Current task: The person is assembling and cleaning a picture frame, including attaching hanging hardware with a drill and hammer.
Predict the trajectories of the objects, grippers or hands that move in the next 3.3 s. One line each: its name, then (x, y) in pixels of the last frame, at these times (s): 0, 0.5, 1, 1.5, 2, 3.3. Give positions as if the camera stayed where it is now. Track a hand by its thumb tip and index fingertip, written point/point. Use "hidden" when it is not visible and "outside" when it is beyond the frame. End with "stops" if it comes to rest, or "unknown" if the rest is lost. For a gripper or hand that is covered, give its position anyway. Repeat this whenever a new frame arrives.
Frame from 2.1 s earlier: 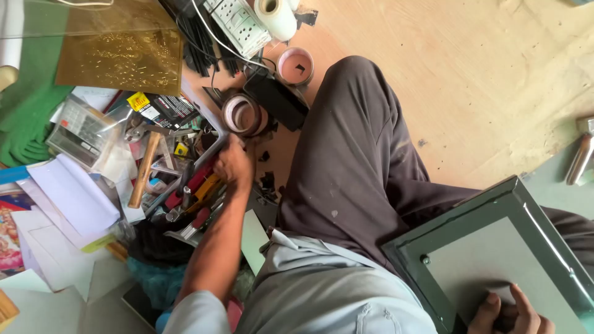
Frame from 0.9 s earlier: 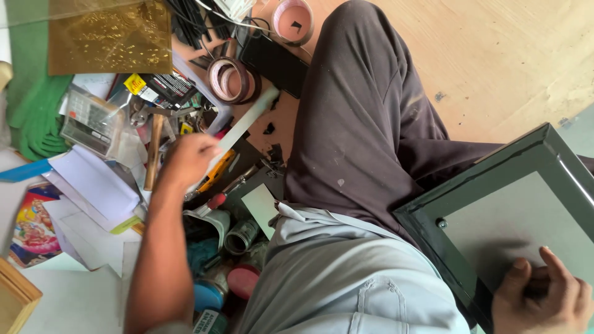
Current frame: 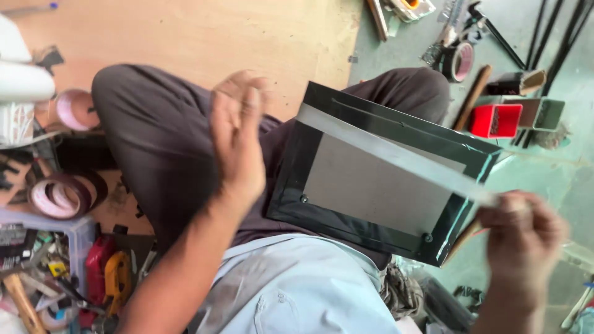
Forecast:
black picture frame: (381, 174) (386, 171) (381, 168) (377, 172) (370, 164) (372, 169)
steel ruler: (394, 155) (404, 139) (381, 138) (376, 136) (359, 133) (355, 134)
left hand: (259, 95)/(260, 82) (311, 108)/(318, 100) (312, 114)/(316, 102) (309, 110)/(311, 96) (305, 110)/(305, 103) (308, 113)/(306, 105)
right hand: (512, 203)/(503, 203) (509, 153)/(495, 163) (491, 150)/(486, 151) (532, 160)/(526, 163) (411, 123)/(413, 133) (409, 120)/(413, 134)

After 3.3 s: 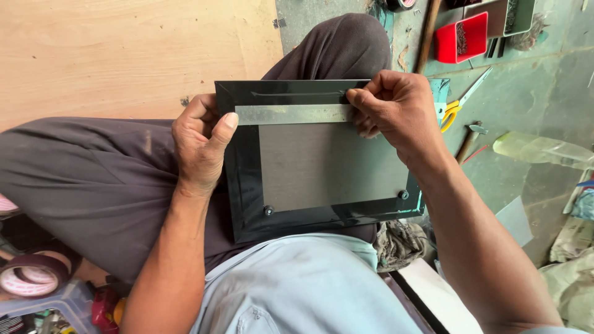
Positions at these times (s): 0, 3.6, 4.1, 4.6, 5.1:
black picture frame: (320, 160) hidden (375, 219) (375, 219) (374, 197)
steel ruler: (311, 114) (136, 61) stops
metal ring hanger: hidden hidden (337, 214) (360, 228) (394, 209)
left hand: (235, 116)/(234, 106) outside (328, 222)/(333, 200) (345, 228)/(352, 208) (373, 154)/(362, 88)

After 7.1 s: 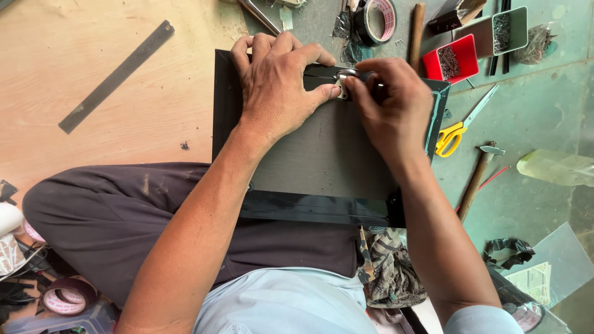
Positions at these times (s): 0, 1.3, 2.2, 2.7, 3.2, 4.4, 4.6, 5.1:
black picture frame: (325, 141) (310, 136) (314, 137) (311, 135) (308, 134) (316, 137) (307, 135) (299, 139)
metal ring hanger: (344, 83) (329, 73) (329, 70) (328, 70) (328, 71) (333, 65) (329, 60) (320, 63)
small wooden-handled hammer: (476, 179) (476, 179) (476, 179) (476, 179) (476, 179) (476, 171) (472, 169) (430, 110)
left hand: (341, 93)/(328, 66) (325, 91)/(326, 57) (328, 88)/(328, 67) (326, 88)/(328, 66) (326, 88)/(327, 67) (343, 85)/(342, 88) (340, 84)/(337, 83) (334, 84)/(331, 83)
right hand: (352, 77)/(363, 70) (463, 95)/(468, 97) (375, 90)/(381, 75) (347, 89)/(348, 77) (340, 90)/(338, 75) (470, 173)/(500, 159) (461, 185)/(485, 174) (443, 148)/(452, 122)

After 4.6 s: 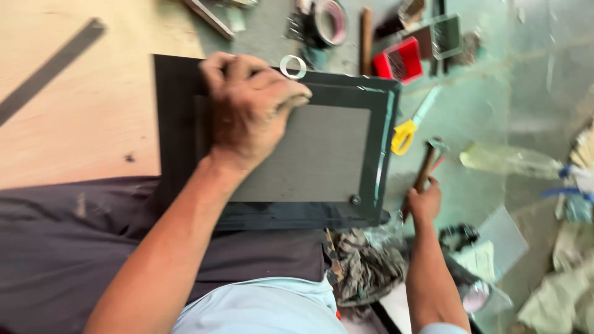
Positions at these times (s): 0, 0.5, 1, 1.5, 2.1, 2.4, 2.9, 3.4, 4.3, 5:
black picture frame: (274, 147) (268, 150) (259, 137) (270, 141) (292, 139) (283, 147) (279, 144) (282, 135) (279, 140) (282, 131)
metal ring hanger: (293, 70) (284, 72) (284, 62) (293, 71) (303, 69) (296, 76) (295, 73) (293, 65) (293, 72) (296, 65)
small wooden-handled hammer: (424, 173) (400, 120) (443, 115) (485, 110) (406, 156) stops
left hand: (306, 94)/(303, 93) (299, 94)/(296, 93) (289, 87)/(294, 92) (298, 93)/(299, 94) (287, 80)/(292, 58) (294, 95)/(300, 75) (292, 91)/(299, 72) (287, 82)/(297, 65) (286, 88)/(295, 68) (292, 84)/(297, 67)
right hand: (416, 188)/(435, 177) (407, 158)/(414, 132) (375, 166)/(376, 135) (445, 162)/(452, 141) (430, 185)/(445, 176) (377, 118)/(383, 98) (303, 94)/(303, 87) (400, 114)/(401, 114) (410, 19)/(415, 12) (410, 17)/(417, 10)

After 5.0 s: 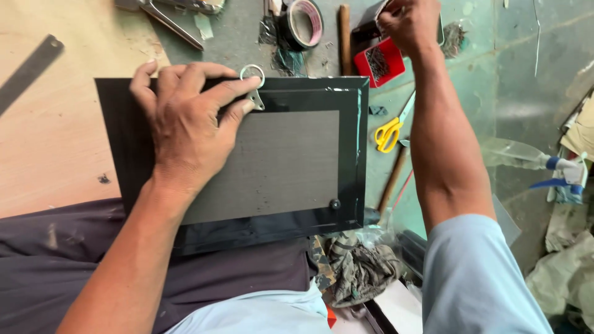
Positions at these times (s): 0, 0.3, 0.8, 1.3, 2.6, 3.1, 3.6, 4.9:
black picture frame: (243, 160) (241, 153) (241, 152) (250, 157) (235, 149) (236, 151) (240, 153) (244, 153)
metal ring hanger: (253, 86) (254, 80) (253, 79) (254, 84) (245, 77) (246, 80) stops
small wooden-handled hammer: (394, 179) (394, 179) (394, 179) (394, 179) (394, 179) (394, 179) (396, 160) (413, 112)
left hand: (251, 107)/(254, 89) (247, 101)/(253, 86) (247, 98)/(251, 85) (249, 99)/(255, 82) (248, 91)/(246, 74) (247, 94)/(247, 77) (246, 97)/(248, 82) (242, 105)/(245, 87)
right hand: (385, 15)/(392, 8) (433, 74)/(438, 72) (418, 95)/(419, 96) (374, 97)/(378, 96) (255, 101)/(257, 96) (260, 106)/(259, 100) (397, 158)/(411, 149) (405, 152)/(394, 142)

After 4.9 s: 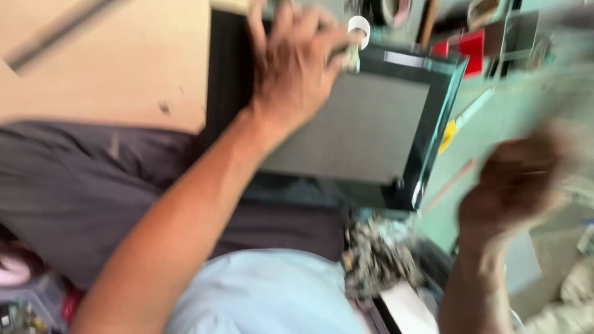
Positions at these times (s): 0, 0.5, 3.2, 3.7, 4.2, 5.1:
metal ring hanger: (356, 42) (369, 60) hidden hidden hidden (346, 37)
small wooden-handled hammer: (557, 97) (457, 184) (414, 195) stops
black and red drill: hidden hidden hidden hidden (483, 78) (376, 214)
right hand: (511, 146)/(500, 133) (450, 200)/(464, 196) unknown

